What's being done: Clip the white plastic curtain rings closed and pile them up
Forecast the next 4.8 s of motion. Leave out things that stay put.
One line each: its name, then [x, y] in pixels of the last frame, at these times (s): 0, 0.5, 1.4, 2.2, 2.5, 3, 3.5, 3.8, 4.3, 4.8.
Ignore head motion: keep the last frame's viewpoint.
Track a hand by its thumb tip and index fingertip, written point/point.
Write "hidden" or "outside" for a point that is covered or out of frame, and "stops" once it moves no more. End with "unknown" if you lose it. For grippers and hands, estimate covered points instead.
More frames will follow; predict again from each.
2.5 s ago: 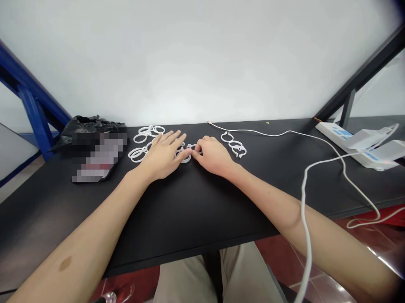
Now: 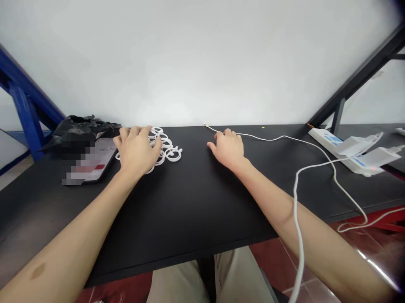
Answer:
white plastic curtain ring: [217, 136] [183, 136] [182, 147] hidden hidden hidden hidden hidden hidden hidden
white plastic curtain ring: [231, 149] [231, 149] [231, 149] [207, 149] [197, 149] [194, 147] [195, 158] [181, 156] [176, 150] [187, 144]
left hand: [161, 137]/[156, 128] [183, 138]/[186, 138] [190, 149]/[189, 141] [148, 137]/[142, 133] [173, 142]/[173, 132] [187, 149]/[190, 142] [191, 149]/[194, 151] [180, 145]/[181, 149] [178, 143]/[176, 148] [192, 147]/[190, 138]
right hand: [210, 143]/[217, 139] [188, 142]/[188, 144] [187, 137]/[188, 143] [212, 146]/[222, 142] [198, 151]/[191, 143] [197, 140]/[190, 137] [189, 151]/[186, 153] [196, 132]/[189, 146] [179, 153]/[182, 148] [194, 134]/[195, 139]

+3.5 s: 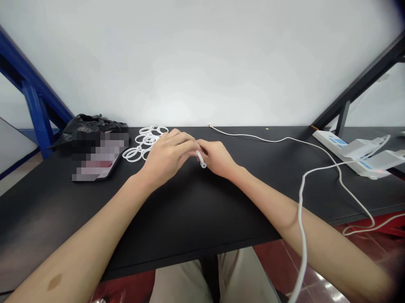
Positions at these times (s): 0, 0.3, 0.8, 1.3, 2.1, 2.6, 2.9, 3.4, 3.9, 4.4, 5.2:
white plastic curtain ring: [201, 157] [186, 155] [182, 149] [193, 143] hidden hidden hidden hidden hidden hidden hidden
white plastic curtain ring: hidden hidden hidden hidden [205, 149] [206, 148] [201, 147] [195, 149] [186, 147] [192, 146] hidden
left hand: [196, 148]/[199, 151] [185, 145]/[186, 149] [183, 142]/[180, 148] [197, 146]/[195, 138] [173, 137]/[169, 129] [171, 143]/[170, 131] [195, 152]/[197, 146] [191, 145]/[189, 149] [187, 142]/[187, 144] [198, 148]/[199, 143] [151, 133]/[142, 124]
right hand: [194, 150]/[190, 152] [202, 132]/[193, 145] [185, 153]/[187, 147] [200, 134]/[200, 138] [201, 141]/[202, 138] [204, 148]/[205, 150] [195, 147]/[200, 154] [198, 132]/[199, 146] [190, 142]/[192, 144] [197, 136]/[195, 140] [191, 147]/[192, 155]

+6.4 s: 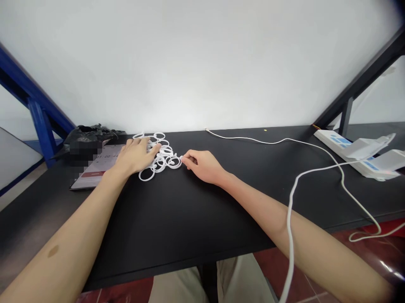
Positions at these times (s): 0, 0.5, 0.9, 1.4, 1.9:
left hand: [159, 144]/[149, 139] [160, 141]/[148, 136] [162, 143]/[152, 139] [174, 150]/[167, 140] [165, 148]/[163, 145]

